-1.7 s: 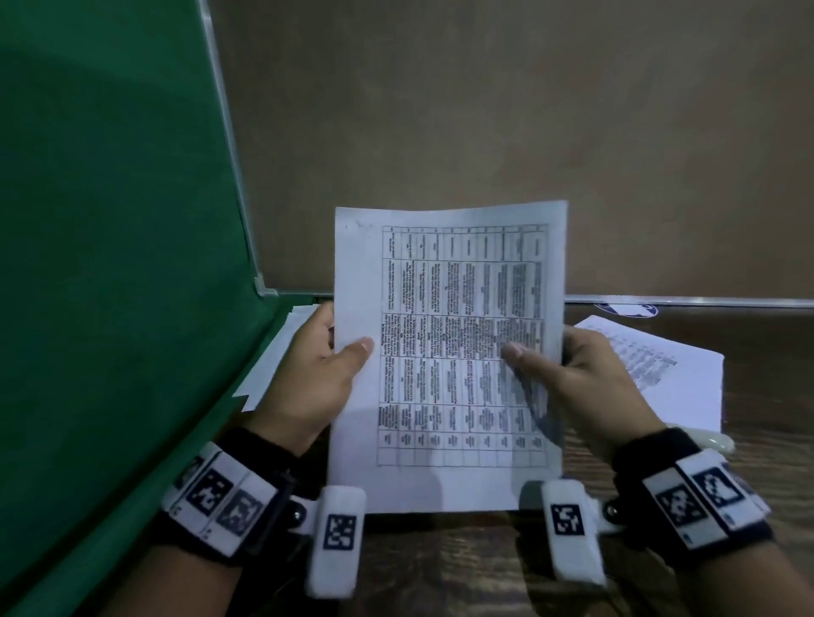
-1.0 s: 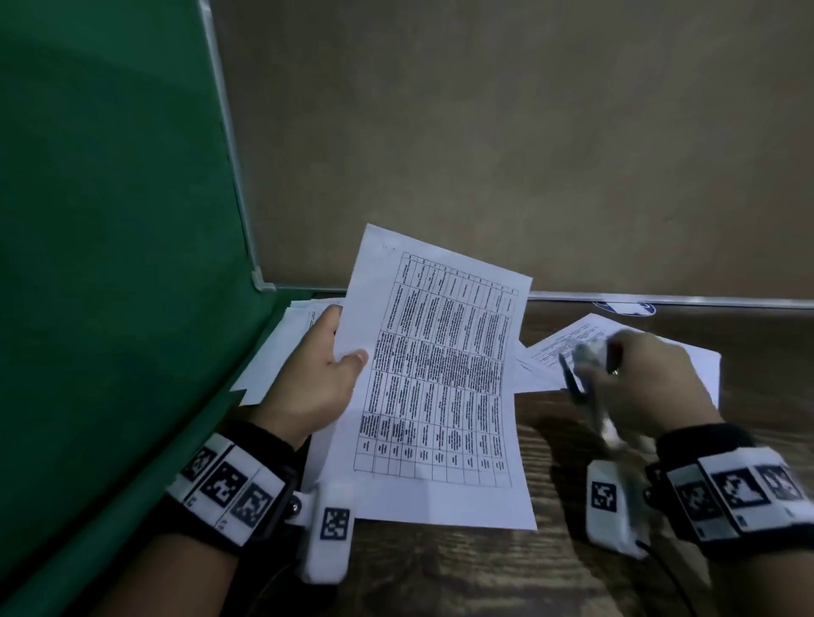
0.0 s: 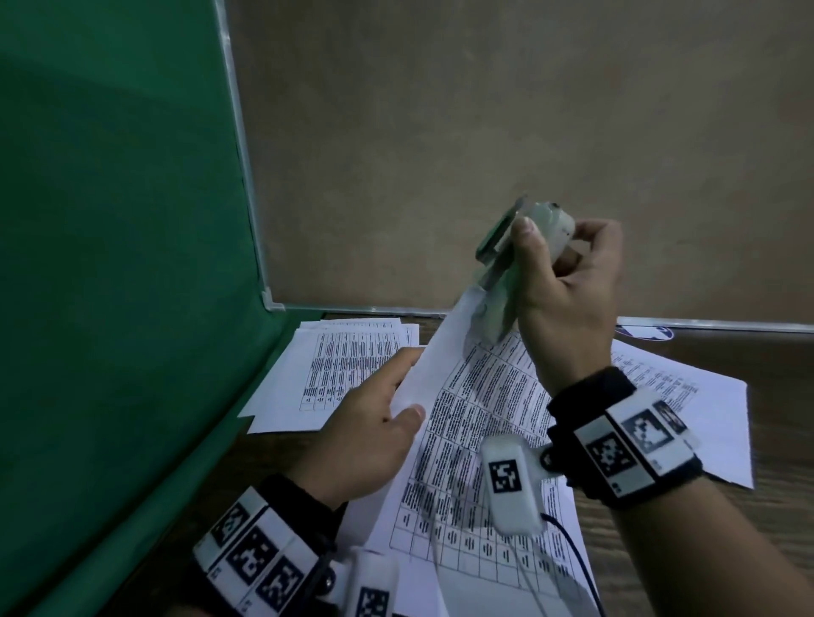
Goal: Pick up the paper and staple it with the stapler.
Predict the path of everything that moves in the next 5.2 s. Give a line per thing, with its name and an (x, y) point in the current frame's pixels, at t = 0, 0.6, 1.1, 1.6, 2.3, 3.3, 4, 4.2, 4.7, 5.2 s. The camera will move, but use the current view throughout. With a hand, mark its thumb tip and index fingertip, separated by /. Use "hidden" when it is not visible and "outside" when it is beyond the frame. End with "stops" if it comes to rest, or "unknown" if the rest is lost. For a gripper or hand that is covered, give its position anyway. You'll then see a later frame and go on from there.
printed paper set: (471, 439) (500, 480) (488, 484) (470, 445) (367, 380) (320, 362) stops
printed paper set: (680, 397) (680, 397) (680, 397) (680, 397) (680, 397) (727, 412) (734, 383) (685, 330) (507, 430) (432, 478)
pale stapler: (519, 265) (546, 256) (535, 256) (604, 282) (608, 417) (747, 406) (787, 389) (759, 390) (541, 408) (496, 431)
left hand: (416, 399)/(442, 355) (450, 415)/(461, 358) (443, 416)/(477, 373) (407, 402)/(405, 360) (365, 407)/(353, 379) (642, 443)/(636, 400) (605, 343)/(605, 346) (557, 277)/(558, 287) (438, 353)/(440, 369) (432, 415)/(436, 354)
right hand: (524, 219)/(555, 235) (560, 202)/(556, 209) (556, 194)/(553, 210) (639, 218)/(636, 236) (589, 368)/(583, 395) (773, 365)/(734, 379) outside/(763, 331) (782, 337)/(720, 323) (498, 389)/(498, 350) (477, 424)/(470, 386)

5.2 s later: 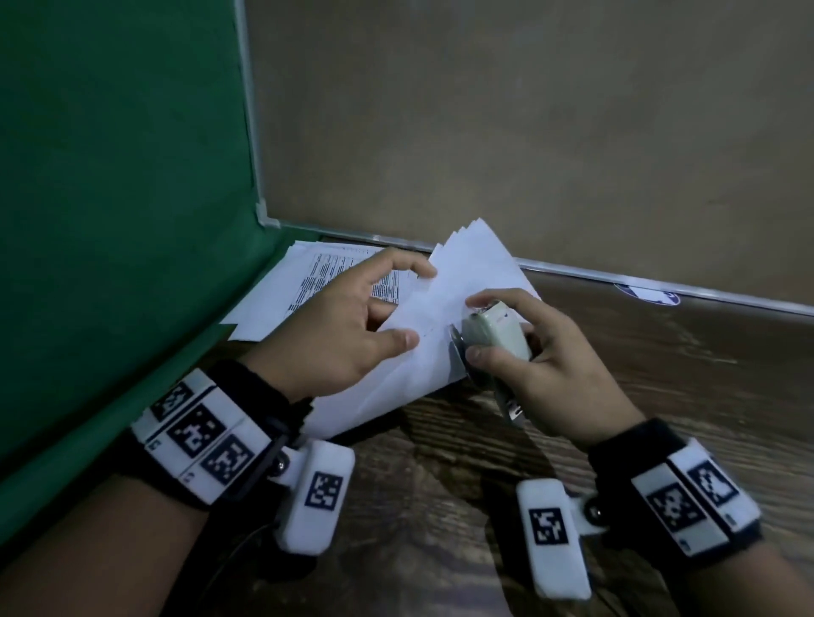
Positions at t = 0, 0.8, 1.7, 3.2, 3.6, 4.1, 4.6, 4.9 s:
printed paper set: (426, 331) (423, 348) (421, 381) (434, 357) (441, 367) (437, 370) (444, 389) (439, 397)
left hand: (424, 334)/(437, 270) (431, 334)/(446, 289) (447, 348)/(463, 307) (442, 346)/(454, 305) (442, 346)/(457, 304) (444, 350)/(456, 308) (446, 354)/(460, 314) (447, 357)/(455, 321)
right hand: (470, 351)/(469, 311) (459, 343)/(458, 297) (458, 348)/(460, 298) (472, 360)/(469, 294) (468, 357)/(464, 290) (467, 352)/(468, 286) (472, 355)/(467, 290) (476, 363)/(457, 295)

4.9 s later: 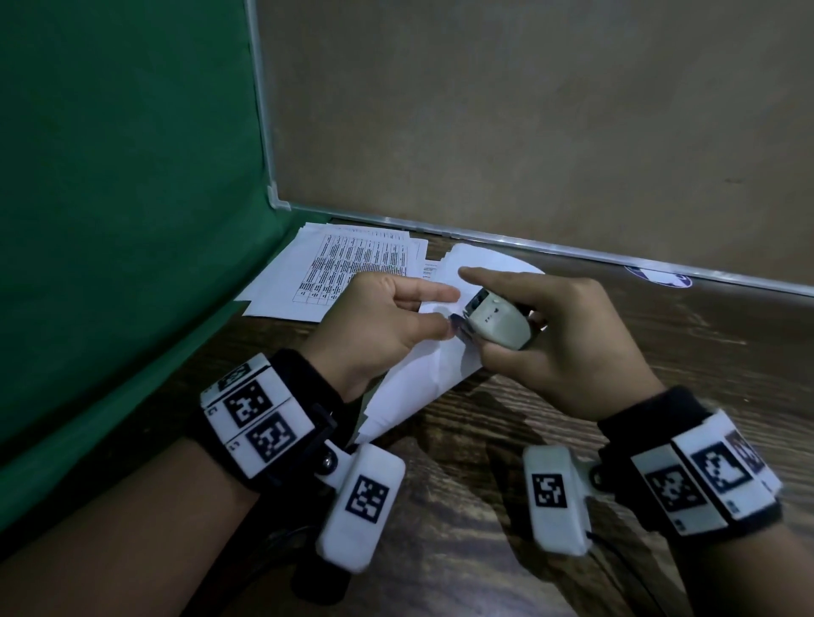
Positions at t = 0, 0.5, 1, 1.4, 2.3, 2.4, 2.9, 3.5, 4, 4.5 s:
printed paper set: (435, 346) (433, 354) (435, 351) (470, 286) (412, 312) (425, 346) (476, 392) (486, 401) stops
pale stapler: (495, 321) (492, 320) (496, 318) (615, 245) (680, 266) (656, 266) (503, 342) (507, 327) (517, 318) (520, 307)
left hand: (451, 330)/(459, 296) (450, 323)/(456, 297) (447, 325)/(455, 295) (422, 305)/(460, 256) (347, 216)/(348, 216) (367, 259)/(367, 254) (431, 327)/(443, 318) (447, 324)/(458, 322) (462, 333)/(486, 289) (453, 326)/(477, 287)
right hand: (479, 334)/(461, 270) (473, 332)/(456, 260) (474, 328)/(459, 253) (582, 246)/(630, 175) (670, 230)/(716, 212) (636, 229)/(670, 204) (471, 347)/(475, 318) (474, 331)/(507, 297) (473, 318)/(516, 293) (476, 305)/(533, 271)

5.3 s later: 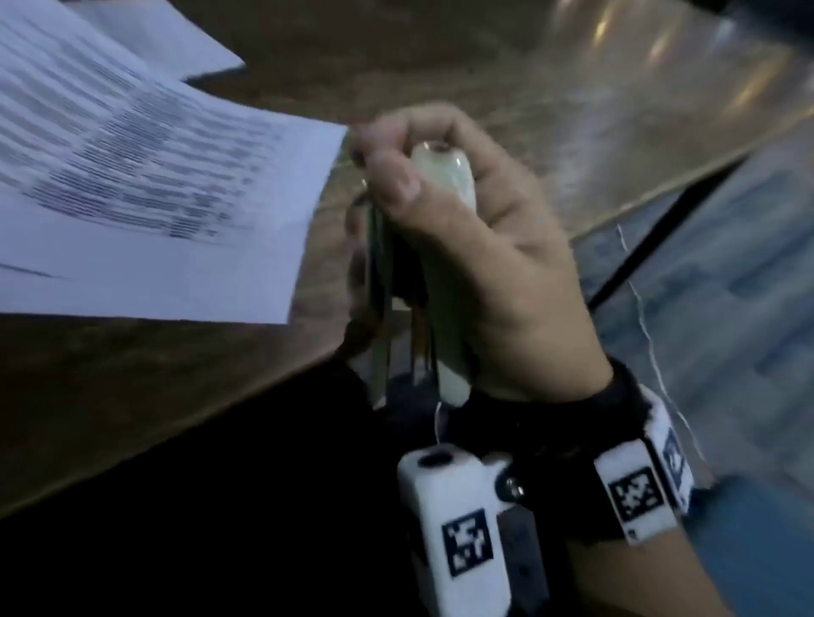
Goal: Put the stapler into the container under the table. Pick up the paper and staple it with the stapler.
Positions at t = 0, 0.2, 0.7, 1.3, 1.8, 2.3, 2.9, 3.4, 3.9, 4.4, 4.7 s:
pale stapler: hidden hidden hidden hidden hidden hidden (247, 60) outside stops

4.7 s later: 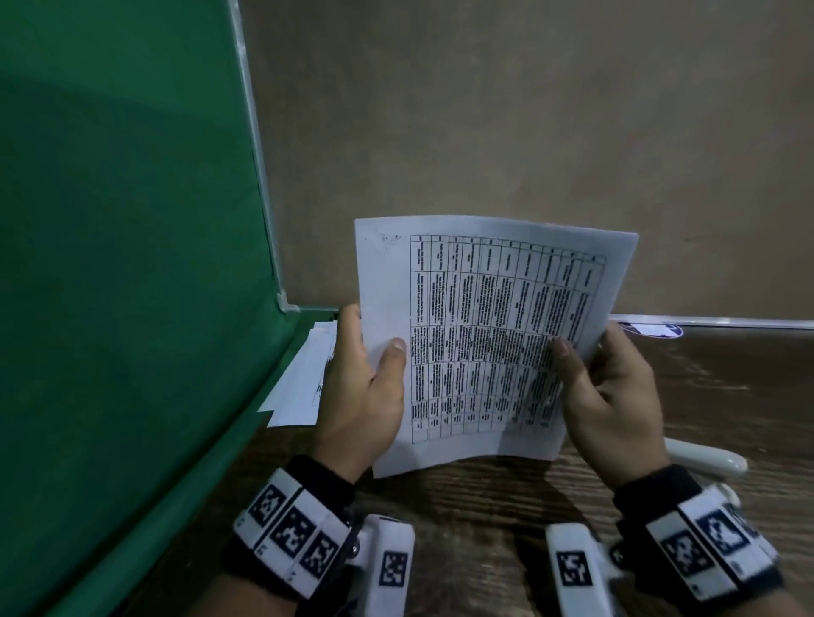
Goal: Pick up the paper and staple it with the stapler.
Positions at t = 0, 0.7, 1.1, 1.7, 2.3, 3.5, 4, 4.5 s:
printed paper set: (483, 341) (434, 383) (445, 398) (472, 412) (485, 415) (437, 415) (381, 387) (371, 382)
printed paper set: (549, 393) (549, 393) (549, 393) (549, 393) (549, 393) (549, 393) (549, 393) (485, 383)
pale stapler: (706, 461) (619, 437) (624, 383) (540, 251) (543, 242) (587, 302) (612, 407) (632, 403)
left hand: (394, 335)/(386, 301) (368, 352)/(375, 333) (385, 361)/(399, 343) (421, 383)/(446, 352) (440, 388)/(466, 325) (377, 383)/(382, 361) (399, 420)/(388, 389) (452, 385)/(444, 362)
right hand: (556, 342)/(556, 327) (595, 436)/(633, 433) (623, 403)/(653, 407) (531, 230)/(556, 213) (532, 223)/(543, 211) (598, 255)/(595, 262) (599, 367)/(593, 389) (629, 360)/(613, 383)

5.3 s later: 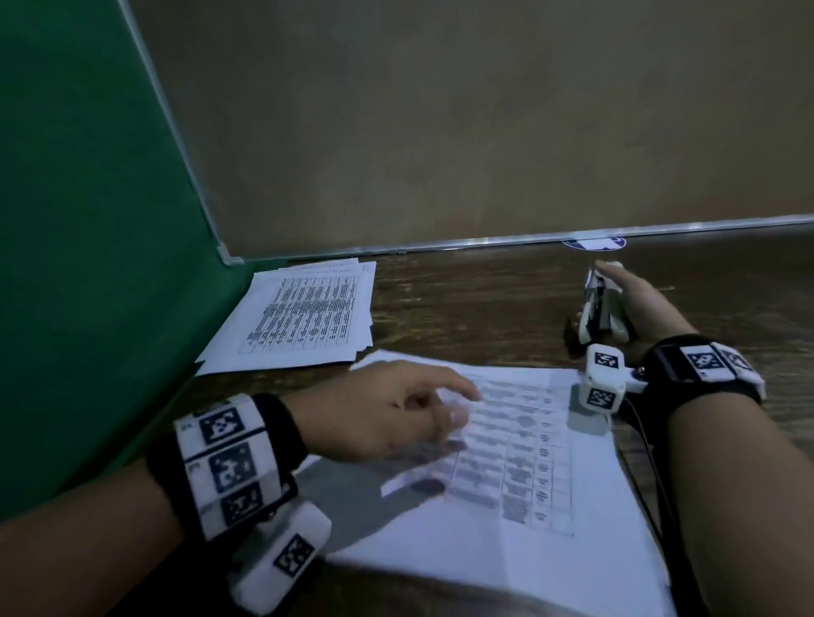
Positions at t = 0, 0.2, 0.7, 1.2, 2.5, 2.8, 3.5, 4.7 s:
printed paper set: (483, 464) (400, 554) outside (365, 577) (328, 343) (303, 345) (329, 339) (332, 353)
pale stapler: (602, 305) (599, 308) (593, 303) (567, 311) (443, 304) (415, 325) (417, 313) (421, 321)
left hand: (469, 421)/(476, 405) (412, 439)/(396, 381) (366, 414)/(341, 392) (414, 525)/(407, 439) (374, 317)/(388, 299) (366, 350)/(382, 302) (378, 333)/(383, 304) (385, 344)/(392, 313)
right hand: (591, 260)/(585, 291) (582, 267)/(582, 296) (581, 265)/(587, 287) (546, 276)/(557, 310) (424, 311)/(431, 283) (398, 339)/(396, 310) (396, 330)/(407, 298) (404, 335)/(410, 309)

